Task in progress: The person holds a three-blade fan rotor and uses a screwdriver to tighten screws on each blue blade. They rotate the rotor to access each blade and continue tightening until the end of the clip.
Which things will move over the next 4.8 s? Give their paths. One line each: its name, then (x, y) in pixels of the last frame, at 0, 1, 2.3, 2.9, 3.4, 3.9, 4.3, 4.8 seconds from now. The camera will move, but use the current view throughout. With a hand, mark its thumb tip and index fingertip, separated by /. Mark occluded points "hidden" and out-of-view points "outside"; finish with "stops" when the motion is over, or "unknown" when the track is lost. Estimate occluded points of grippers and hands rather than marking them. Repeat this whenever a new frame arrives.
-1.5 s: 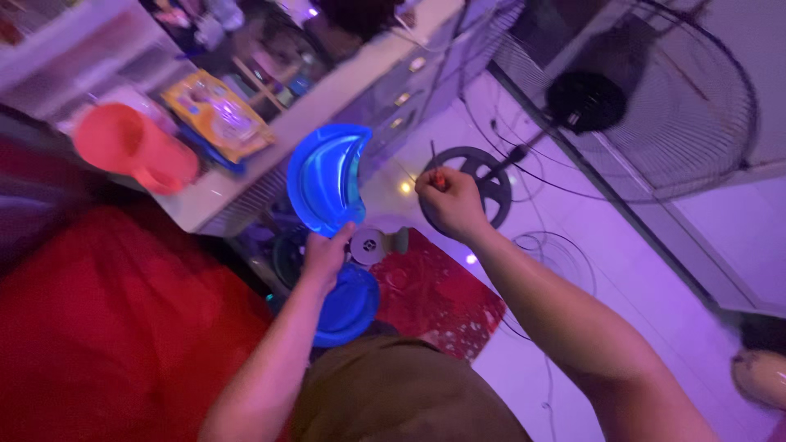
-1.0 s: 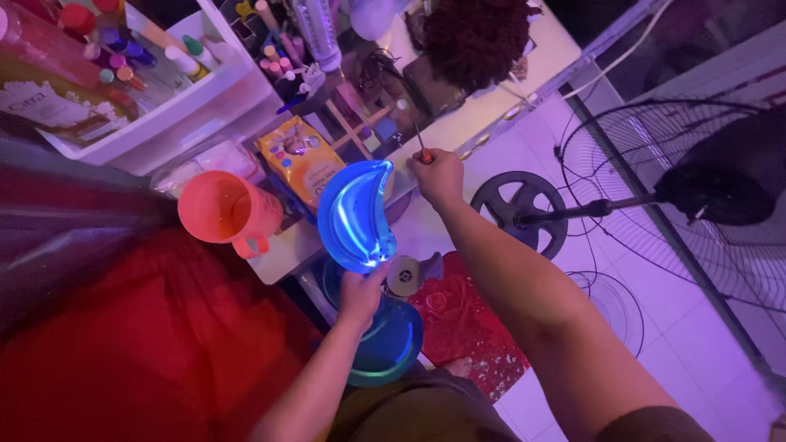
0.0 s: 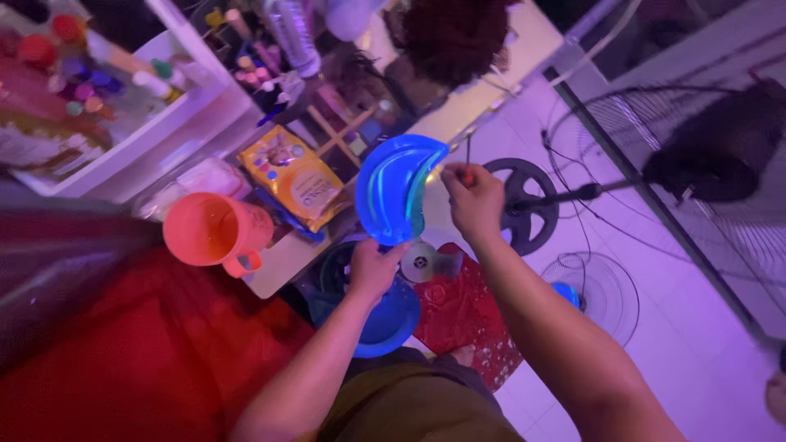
blue-bladed fan rotor: (411, 259) (617, 361) (624, 377) (625, 375) (627, 378) (623, 370) (621, 367) (604, 375)
orange-handled screwdriver: (467, 177) (665, 405) (659, 414) (649, 409) (649, 409) (659, 417) (646, 399) (659, 402)
left hand: (408, 245)/(406, 236) (622, 376)/(619, 366) (623, 387)/(615, 379) (621, 385)/(616, 377) (621, 387)/(620, 381) (623, 382)/(610, 370) (618, 377)/(613, 371) (614, 365)/(616, 357)
right hand: (446, 176)/(447, 175) (648, 389)/(660, 386) (648, 393)/(660, 399) (643, 393)/(652, 398) (643, 390)/(650, 398) (649, 397)/(660, 396) (642, 386)/(648, 393) (642, 402)/(664, 392)

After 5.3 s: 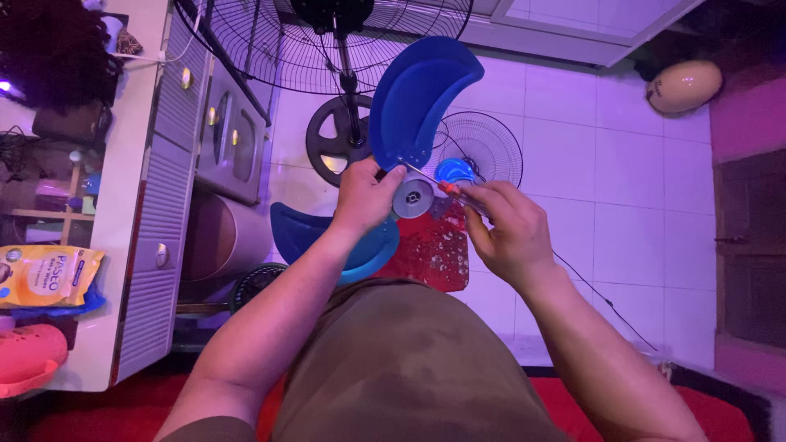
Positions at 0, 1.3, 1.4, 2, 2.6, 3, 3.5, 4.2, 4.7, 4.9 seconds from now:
blue-bladed fan rotor: (409, 194) (400, 191) (400, 190) (402, 193) (396, 184) stops
orange-handled screwdriver: (448, 188) (434, 187) (435, 186) (432, 189) (433, 191) (430, 186) (430, 192) (431, 189) (424, 186) (425, 187)
left hand: (403, 170)/(405, 165) (397, 171)/(393, 172) (398, 171)/(391, 174) (397, 176)/(392, 176) (392, 174)/(391, 175) (391, 170)/(388, 170) stops
right hand: (468, 210)/(465, 187) (453, 212)/(444, 189) (448, 208)/(445, 188) (441, 207)/(445, 191) (443, 194)/(441, 199) (435, 197)/(446, 191) (442, 209)/(448, 193) (447, 190)/(444, 194) (432, 200)/(437, 192) (436, 188)/(433, 201)

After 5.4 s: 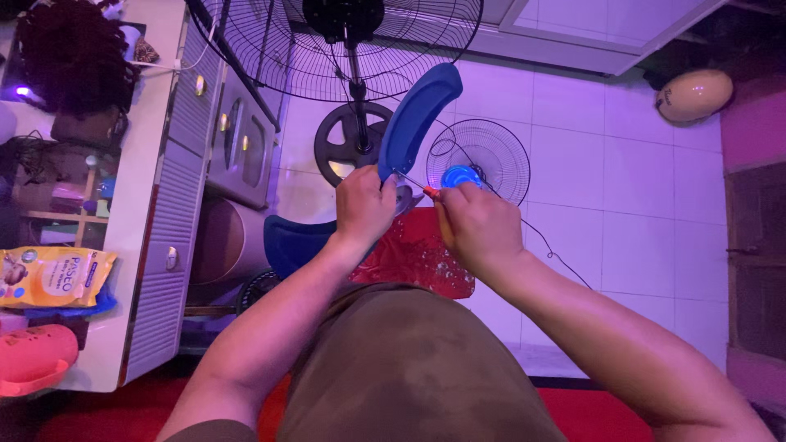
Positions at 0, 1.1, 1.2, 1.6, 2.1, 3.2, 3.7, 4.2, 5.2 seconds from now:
blue-bladed fan rotor: (402, 194) (404, 195) (403, 197) (400, 199) (410, 198) (406, 193) (404, 192) (403, 195) (405, 177)
orange-handled screwdriver: (431, 192) (434, 193) (433, 195) (432, 197) (449, 186) (437, 194) stops
left hand: (394, 178)/(389, 178) (397, 181)/(392, 184) (397, 183)/(394, 183) (394, 182)/(393, 182) (411, 177)/(410, 165) (401, 177)/(396, 177) (400, 178)/(394, 177) (399, 180)/(398, 179) (407, 172)/(408, 164)
right hand: (437, 204)/(448, 204) (436, 205)/(444, 207) (437, 210)/(446, 209) (442, 197)/(443, 208) (460, 202)/(467, 191) (443, 201)/(451, 187) (437, 195)/(453, 195) (444, 195)/(443, 206) (441, 197)/(445, 201)

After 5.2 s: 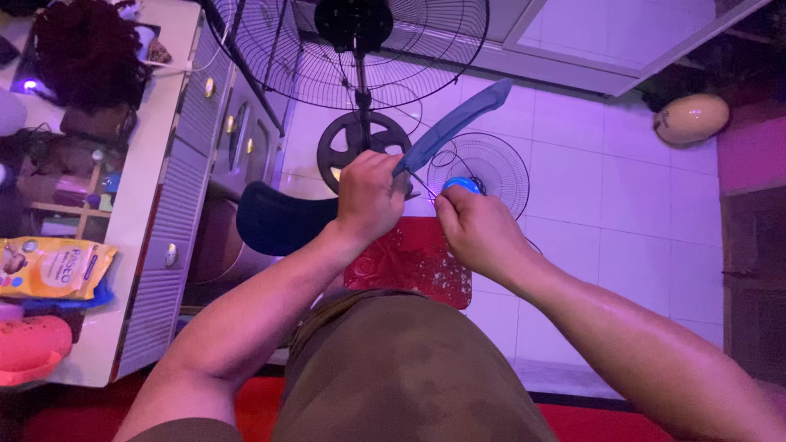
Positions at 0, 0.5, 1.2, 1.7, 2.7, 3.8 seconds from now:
blue-bladed fan rotor: (404, 182) (408, 188) (327, 211) (227, 252) (175, 254) (288, 188)
orange-handled screwdriver: (436, 198) (433, 192) (381, 154) (210, 152) (117, 165) (302, 152)
left hand: (406, 177)/(408, 169) (406, 170)/(404, 167) (315, 201)/(310, 188) (213, 248)/(209, 242) (151, 258)/(164, 253) (296, 185)/(299, 181)
right hand: (439, 202)/(442, 206) (434, 200)/(439, 204) (363, 172)/(370, 171) (194, 168)/(201, 164) (115, 177)/(126, 169) (282, 169)/(281, 159)

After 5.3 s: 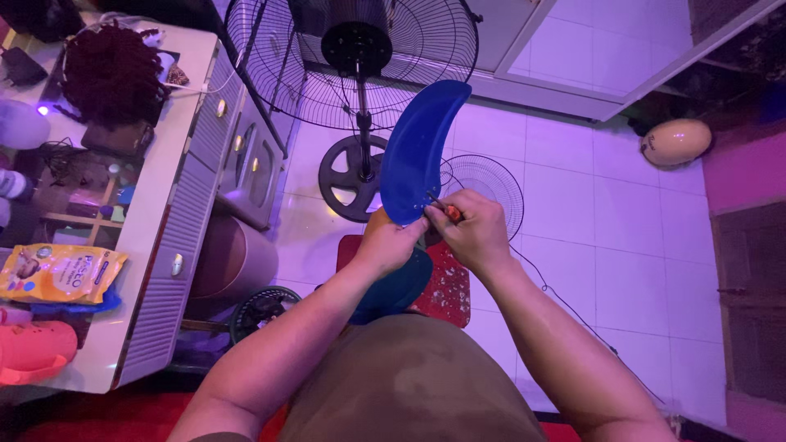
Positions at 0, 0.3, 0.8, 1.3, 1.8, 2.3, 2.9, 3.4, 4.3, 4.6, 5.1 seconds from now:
blue-bladed fan rotor: (414, 217) (412, 216) (408, 213) (408, 214) (406, 216) (405, 215) (405, 216) (407, 214) (407, 208) (401, 203) (399, 199)
left hand: (426, 219)/(430, 212) (424, 217)/(427, 210) (419, 217)/(422, 215) (420, 220)/(421, 206) (418, 221)/(420, 207) (418, 218)/(420, 205) (420, 219)/(420, 209) (418, 216)/(421, 209) (421, 209)/(422, 208) (418, 206)/(421, 203) (415, 203)/(416, 195)
right hand: (429, 210)/(438, 208) (426, 208)/(435, 207) (422, 205)/(430, 200) (426, 211)/(431, 204) (423, 212)/(430, 204) (423, 209)/(430, 202) (421, 209)/(429, 211) (421, 206)/(430, 203) (428, 199)/(439, 198) (426, 199)/(434, 192) (426, 197)/(440, 188)

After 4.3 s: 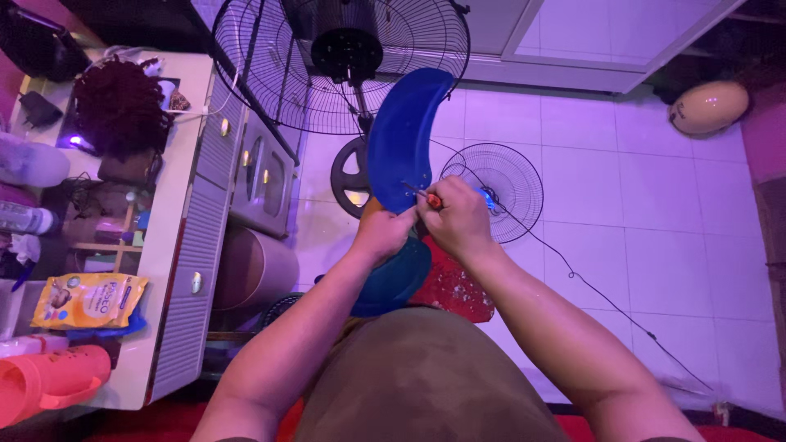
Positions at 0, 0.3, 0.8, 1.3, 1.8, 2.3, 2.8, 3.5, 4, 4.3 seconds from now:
blue-bladed fan rotor: (403, 206) (396, 202) (393, 198) (395, 189) (398, 189) (399, 189) (395, 189) stops
left hand: (417, 206)/(419, 204) (413, 203)/(416, 200) (408, 201)/(409, 192) (386, 179)/(390, 168) (390, 177)/(395, 170) (390, 176)/(396, 175) (390, 177)/(392, 169) (388, 181)/(390, 174) stops
right hand: (419, 196)/(429, 194) (416, 196)/(422, 188) (415, 195)/(428, 184) (455, 211)/(452, 186) (449, 214)/(445, 193) (448, 214)/(442, 191) (440, 201)/(442, 181) (434, 205)/(439, 199) (437, 224)/(441, 199) (436, 212)/(434, 204)

